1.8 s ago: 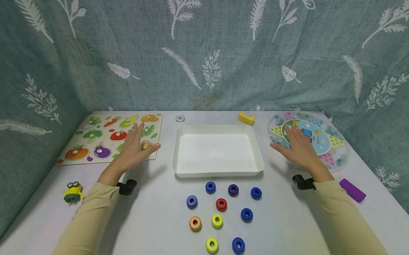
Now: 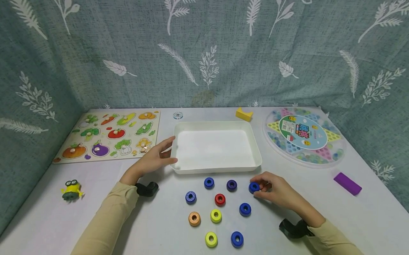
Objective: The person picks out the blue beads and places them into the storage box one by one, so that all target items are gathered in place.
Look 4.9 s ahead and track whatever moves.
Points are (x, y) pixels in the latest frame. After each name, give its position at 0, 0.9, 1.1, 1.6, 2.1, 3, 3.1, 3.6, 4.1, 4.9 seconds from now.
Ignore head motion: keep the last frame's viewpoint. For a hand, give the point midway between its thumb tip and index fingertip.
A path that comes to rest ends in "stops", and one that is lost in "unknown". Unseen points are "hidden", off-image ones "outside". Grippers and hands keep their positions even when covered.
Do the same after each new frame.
blue ring bead: (254, 188) (231, 134) (229, 131) (229, 135) stops
blue ring bead: (245, 210) (245, 210) (245, 210) (245, 210) (245, 210) (245, 210) (245, 210) (245, 209) (243, 203) (234, 140)
right hand: (247, 187) (225, 136) (222, 132) (223, 136) (225, 131) (236, 199) (236, 202) (235, 207) (234, 202) (227, 140)

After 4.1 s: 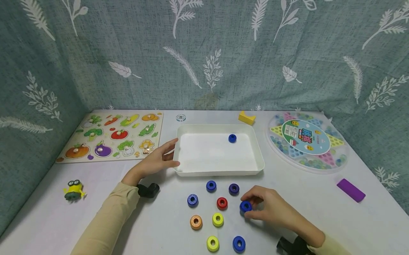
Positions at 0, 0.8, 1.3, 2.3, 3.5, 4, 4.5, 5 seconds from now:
blue ring bead: (246, 207) (237, 143) (235, 143) (235, 148) stops
blue ring bead: (239, 244) (239, 244) (239, 244) (239, 244) (239, 244) (239, 240) (224, 154) (201, 130)
right hand: (237, 205) (230, 143) (228, 144) (229, 143) (230, 244) (230, 239) (217, 156) (194, 131)

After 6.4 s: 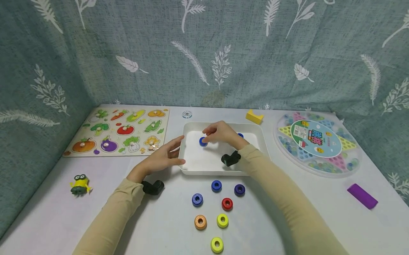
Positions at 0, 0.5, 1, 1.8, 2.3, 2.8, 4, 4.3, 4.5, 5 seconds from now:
blue ring bead: (197, 200) (197, 200) (197, 200) (198, 198) (211, 147) (221, 133) (220, 141) stops
right hand: (197, 137) (207, 161) (192, 197) (191, 199) (205, 148) (215, 134) (216, 140) (214, 171) (214, 184) (213, 186)

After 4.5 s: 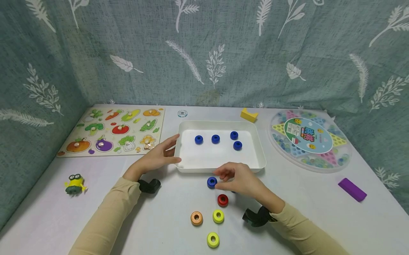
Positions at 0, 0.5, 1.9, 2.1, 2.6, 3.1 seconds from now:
blue ring bead: (212, 183) (212, 183) (210, 180) (212, 159) (208, 141) (207, 149)
right hand: (210, 181) (208, 183) (205, 179) (207, 160) (203, 141) (202, 150)

